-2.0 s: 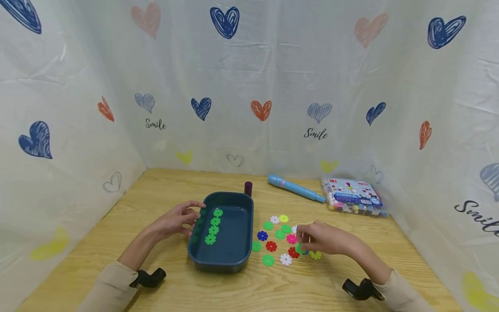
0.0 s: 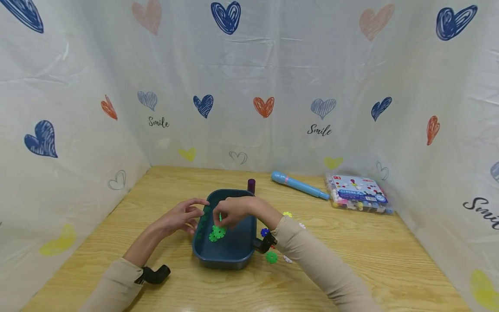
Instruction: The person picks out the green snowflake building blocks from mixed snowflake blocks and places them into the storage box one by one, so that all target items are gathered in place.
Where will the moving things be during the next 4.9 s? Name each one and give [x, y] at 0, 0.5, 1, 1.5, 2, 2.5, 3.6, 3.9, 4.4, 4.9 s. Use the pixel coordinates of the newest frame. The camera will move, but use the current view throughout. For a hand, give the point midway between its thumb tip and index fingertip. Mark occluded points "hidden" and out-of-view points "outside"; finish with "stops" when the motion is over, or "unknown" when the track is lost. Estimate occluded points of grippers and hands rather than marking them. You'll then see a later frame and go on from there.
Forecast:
green snowflake block: [219, 231] [213, 242] [212, 244] stops
green snowflake block: [289, 227] [289, 227] [289, 227] [289, 227] [289, 227] [289, 227] [289, 227] [290, 226] [291, 224] [285, 212]
right hand: [215, 229] [208, 239] [207, 241] [208, 240] [238, 222] [281, 224] [288, 229] [289, 229] [291, 224] [284, 213]

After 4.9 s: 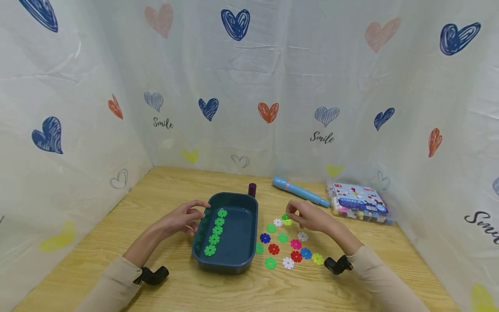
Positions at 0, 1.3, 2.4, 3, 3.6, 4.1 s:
green snowflake block: [286, 218] [242, 207] [235, 208] [238, 212] stops
right hand: [285, 218] [238, 206] [232, 207] [235, 211] [237, 204] [250, 201]

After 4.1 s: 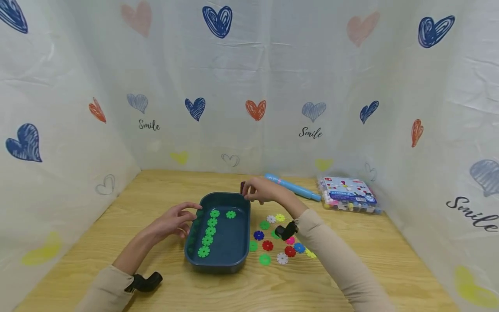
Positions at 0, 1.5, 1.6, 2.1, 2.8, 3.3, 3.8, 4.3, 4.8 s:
green snowflake block: [276, 234] [276, 234] [276, 233] [277, 230] [272, 222] [262, 206] [245, 200] [233, 207] [229, 213]
right hand: [241, 199] [273, 236] [274, 236] [275, 232] [270, 220] [259, 205] [242, 199] [228, 205] [224, 211]

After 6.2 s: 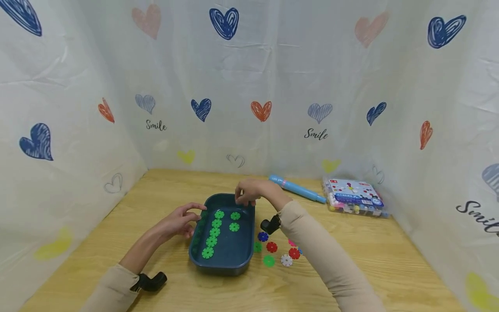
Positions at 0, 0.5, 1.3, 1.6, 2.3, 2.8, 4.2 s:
green snowflake block: [269, 226] [269, 226] [269, 226] [269, 226] [271, 224] [274, 217] [239, 219]
right hand: [233, 204] [256, 212] [265, 227] [266, 229] [270, 225] [273, 217] [234, 217]

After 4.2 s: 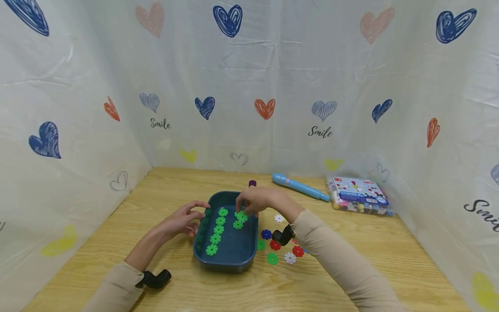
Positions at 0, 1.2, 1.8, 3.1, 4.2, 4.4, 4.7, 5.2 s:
green snowflake block: [242, 217] [235, 230] [237, 235] stops
green snowflake block: [272, 258] [272, 258] [272, 258] [272, 258] [275, 260] [276, 260] [277, 259] [275, 244]
right hand: [238, 215] [233, 230] [237, 223] [271, 263] [273, 263] [274, 263] [275, 261] [274, 247]

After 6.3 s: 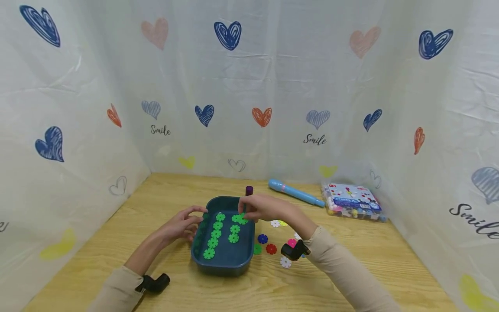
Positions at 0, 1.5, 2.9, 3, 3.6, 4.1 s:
green snowflake block: [242, 218] [231, 245] stops
right hand: [240, 219] [226, 241] [259, 235] [259, 238] [254, 247] [256, 251]

